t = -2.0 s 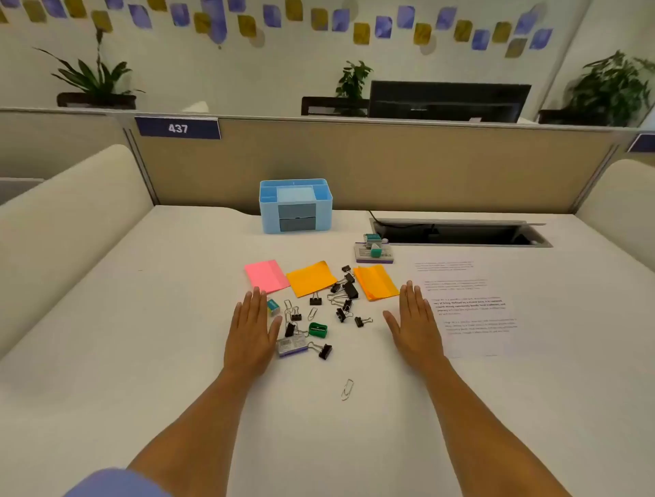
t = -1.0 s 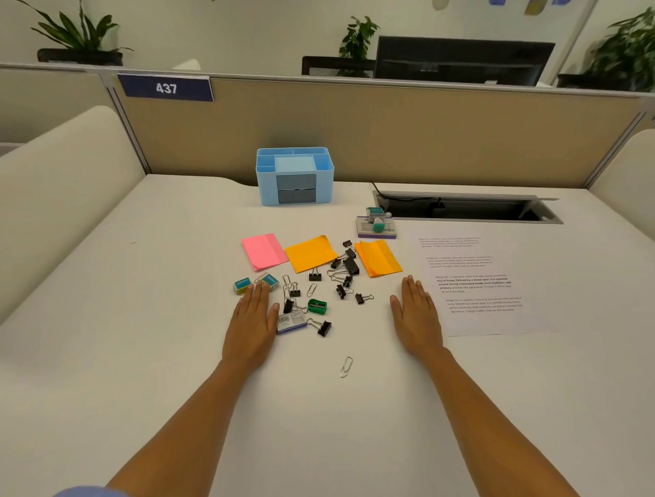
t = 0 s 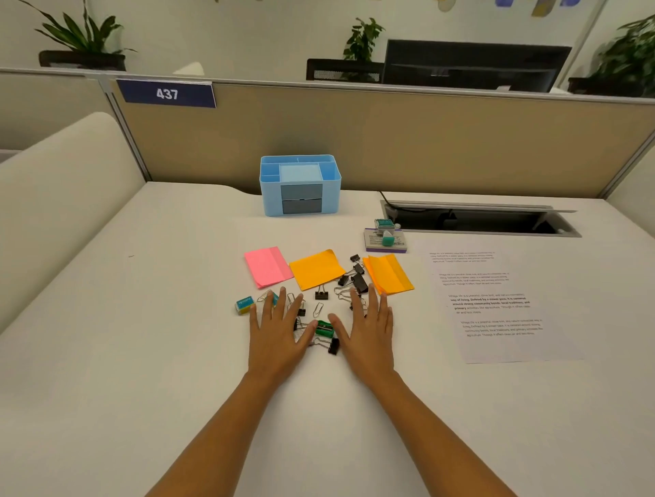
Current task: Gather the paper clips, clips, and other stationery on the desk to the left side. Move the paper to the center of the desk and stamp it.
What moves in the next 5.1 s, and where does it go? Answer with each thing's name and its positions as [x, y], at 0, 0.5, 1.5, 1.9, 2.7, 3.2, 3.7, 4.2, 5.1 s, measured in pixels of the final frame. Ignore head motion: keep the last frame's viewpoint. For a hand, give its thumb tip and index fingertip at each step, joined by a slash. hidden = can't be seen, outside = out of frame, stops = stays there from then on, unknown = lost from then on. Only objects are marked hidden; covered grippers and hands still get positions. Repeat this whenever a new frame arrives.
pink sticky notes: [268, 266] [265, 261] [249, 259] [190, 255] [177, 258] stops
orange sticky notes: [316, 268] [310, 255] [293, 252] [242, 245] [235, 233] stops
creased orange sticky notes: [388, 274] [388, 274] [336, 261] [271, 257] [242, 257] stops
printed paper sheet: [491, 303] [491, 303] [491, 303] [491, 303] [491, 303] [491, 303] [491, 303] [491, 303] [414, 321]
green pencil sharpener: [324, 329] [316, 328] [301, 326] hidden hidden hidden hidden [224, 294] [224, 294]
grey and blue staple box: hidden hidden hidden [193, 322] hidden hidden [171, 312] stops
small teal and yellow box: [245, 304] [245, 304] [206, 290] [153, 295] hidden hidden [154, 303] stops
small teal and yellow box: [273, 298] [248, 291] hidden hidden hidden hidden [159, 291] stops
bunch of black binder clips: [354, 282] [310, 284] [287, 291] [217, 290] [208, 283] [202, 273] stops
black binder clip: [334, 346] [297, 335] [260, 285] [260, 285] [246, 329] [236, 320] [228, 313] [222, 307] [222, 307]
left hand: [316, 321]/[300, 291] [280, 307]/[274, 286] [273, 280]/[269, 262] [209, 272]/[210, 259] [184, 278]/[182, 269] [175, 278]/[177, 269] [249, 273]/[250, 262] [327, 309]/[324, 297] [390, 329]/[379, 307]
right hand: [332, 314]/[354, 286] [299, 298]/[314, 279] [296, 260]/[302, 256] [227, 260]/[232, 255] [222, 330]/[264, 302] [182, 298]/[216, 271] [311, 258]/[314, 252] [451, 307]/[458, 297] [376, 381]/[386, 358]

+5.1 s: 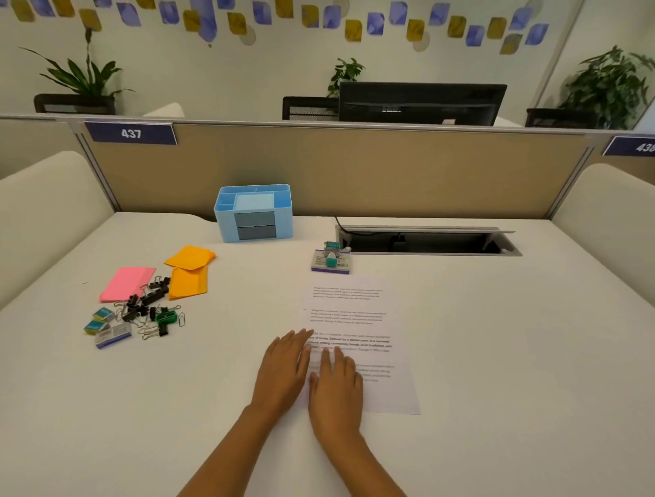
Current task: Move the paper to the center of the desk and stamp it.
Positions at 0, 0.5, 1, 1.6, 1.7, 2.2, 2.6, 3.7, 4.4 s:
printed paper sheet: [351, 340] [335, 337] [330, 340] stops
teal and metal stamp: [332, 254] [332, 254] [332, 254] [332, 254] [333, 253] [332, 255] [333, 254] [361, 278] [365, 258]
left hand: [311, 347]/[310, 326] [295, 354]/[298, 324] [293, 350]/[296, 324] [311, 280]/[304, 260] [318, 271]/[310, 252] [330, 266]/[318, 240] [328, 266]/[319, 245] [328, 266]/[315, 245] [325, 262]/[313, 244]
right hand: [304, 399]/[317, 376] [383, 348]/[381, 350] [378, 352]/[378, 337] [340, 260]/[348, 254] [330, 256]/[341, 249] [322, 253]/[340, 247] [328, 252]/[341, 246] [330, 270]/[334, 248] [334, 244]/[333, 240]

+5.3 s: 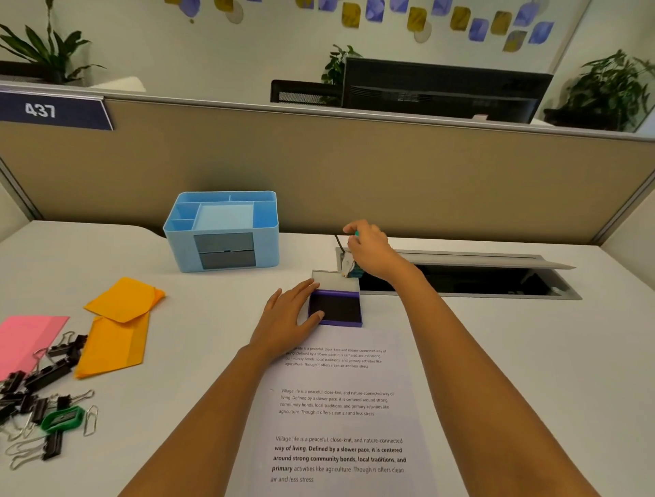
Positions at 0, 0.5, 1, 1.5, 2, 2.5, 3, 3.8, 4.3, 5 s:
teal and metal stamp: [351, 260] [354, 268] [343, 274] [334, 287] [331, 287] [332, 291] [332, 300] [387, 277] [401, 294] outside
purple ink pad with lid: [335, 306] [334, 307] [329, 308] [323, 307] [320, 306] [320, 307] [321, 307] [335, 306] stops
left hand: [323, 309]/[317, 280] [329, 317]/[320, 284] [330, 316]/[321, 285] [331, 316]/[321, 284] [330, 316]/[320, 283] [330, 317]/[320, 284] [331, 317]/[321, 283] [330, 315]/[320, 284] [320, 327]/[315, 298] outside/[308, 440]
right hand: [353, 235]/[347, 228] [358, 260]/[368, 244] [346, 261]/[362, 240] [331, 284]/[346, 260] [330, 282]/[344, 258] [320, 309]/[336, 280] [319, 319]/[336, 286] [400, 275]/[392, 278] [417, 291]/[411, 292] [464, 496]/[449, 471]

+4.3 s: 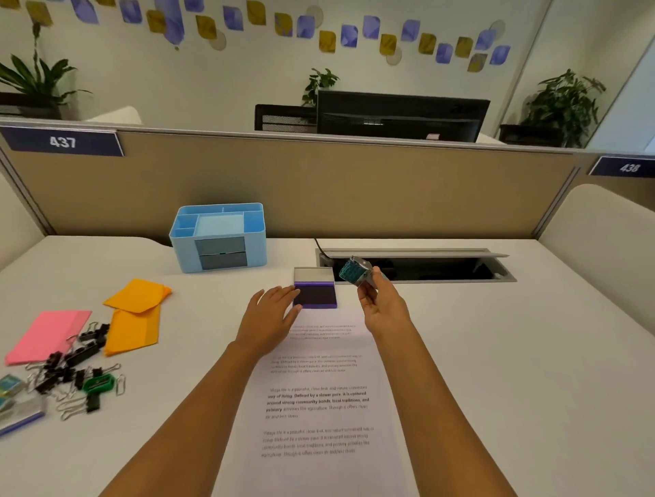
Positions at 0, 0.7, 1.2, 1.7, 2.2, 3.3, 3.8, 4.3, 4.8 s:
teal and metal stamp: [359, 274] [377, 393] [397, 462] [396, 463] [375, 463] [370, 459] [371, 464] [448, 419] [423, 373]
left hand: [301, 305]/[296, 285] [293, 416]/[292, 384] [306, 467]/[307, 415] [308, 472]/[311, 421] [309, 470]/[311, 419] [307, 472]/[311, 419] [308, 474]/[311, 420] [308, 473]/[313, 422] [308, 455]/[307, 431]
right hand: [371, 270]/[370, 274] [394, 393]/[390, 387] [416, 455]/[430, 432] [405, 452]/[423, 412] [375, 453]/[392, 411] [368, 452]/[379, 420] [370, 457]/[381, 424] [476, 419]/[475, 408] [438, 363]/[448, 348]

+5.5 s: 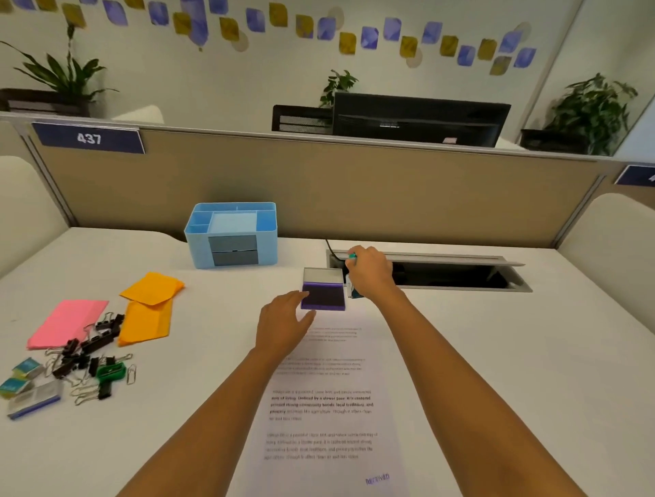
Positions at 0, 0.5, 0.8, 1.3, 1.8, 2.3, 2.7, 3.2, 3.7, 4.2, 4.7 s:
teal and metal stamp: [353, 279] [336, 295] [328, 293] [324, 290] [329, 287] [322, 283] [323, 286] [327, 289] [327, 312] [327, 271] [329, 285]
left hand: [317, 309]/[305, 289] [327, 305]/[306, 280] [325, 304]/[308, 281] [322, 302]/[308, 281] [322, 303]/[304, 280] [321, 301]/[304, 282] [321, 301]/[305, 281] [321, 302]/[305, 282] [319, 302]/[296, 278] [324, 302]/[304, 280] [319, 301]/[304, 282]
right hand: [349, 259]/[353, 249] [326, 273]/[329, 268] [320, 271]/[324, 267] [315, 272]/[322, 272] [320, 267]/[323, 256] [318, 269]/[324, 268] [319, 269]/[324, 266] [319, 265]/[324, 250] [315, 280]/[323, 264] [332, 257]/[333, 255] [324, 289]/[329, 282]

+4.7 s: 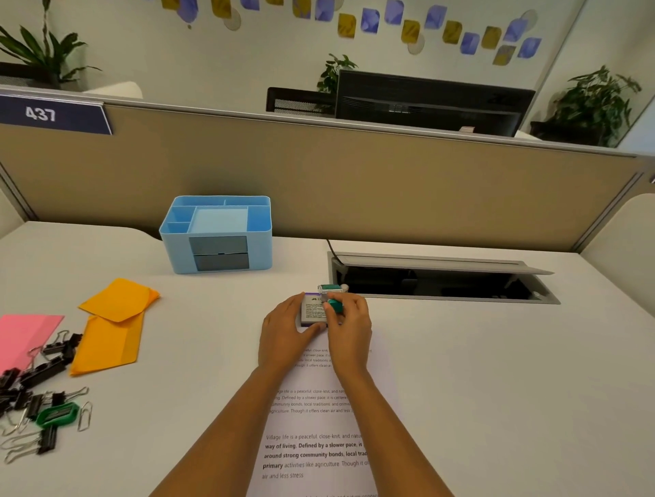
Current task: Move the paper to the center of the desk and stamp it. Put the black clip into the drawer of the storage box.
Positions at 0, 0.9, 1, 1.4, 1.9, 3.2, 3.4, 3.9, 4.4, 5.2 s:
black binder clip: [47, 440] [47, 440] [47, 440] [47, 440] [47, 440] [63, 445] [83, 421] [71, 409] [70, 407] [69, 403]
small black binder clip: hidden hidden hidden hidden [32, 410] [23, 429] [15, 404] outside outside hidden
left hand: [323, 317]/[304, 292] [325, 318]/[306, 292] [324, 320]/[305, 291] [297, 314]/[288, 294] [135, 358]/[153, 343] [23, 429]/[20, 420] [10, 413]/[10, 407] outside outside [30, 414]/[33, 401]
right hand: [328, 303]/[333, 293] [328, 309]/[333, 295] [328, 309]/[333, 295] [317, 310]/[325, 295] [187, 356]/[202, 344] [55, 449]/[74, 419] [67, 438]/[79, 412] [39, 403]/[56, 387] [51, 391]/[72, 375] [70, 387]/[44, 387]

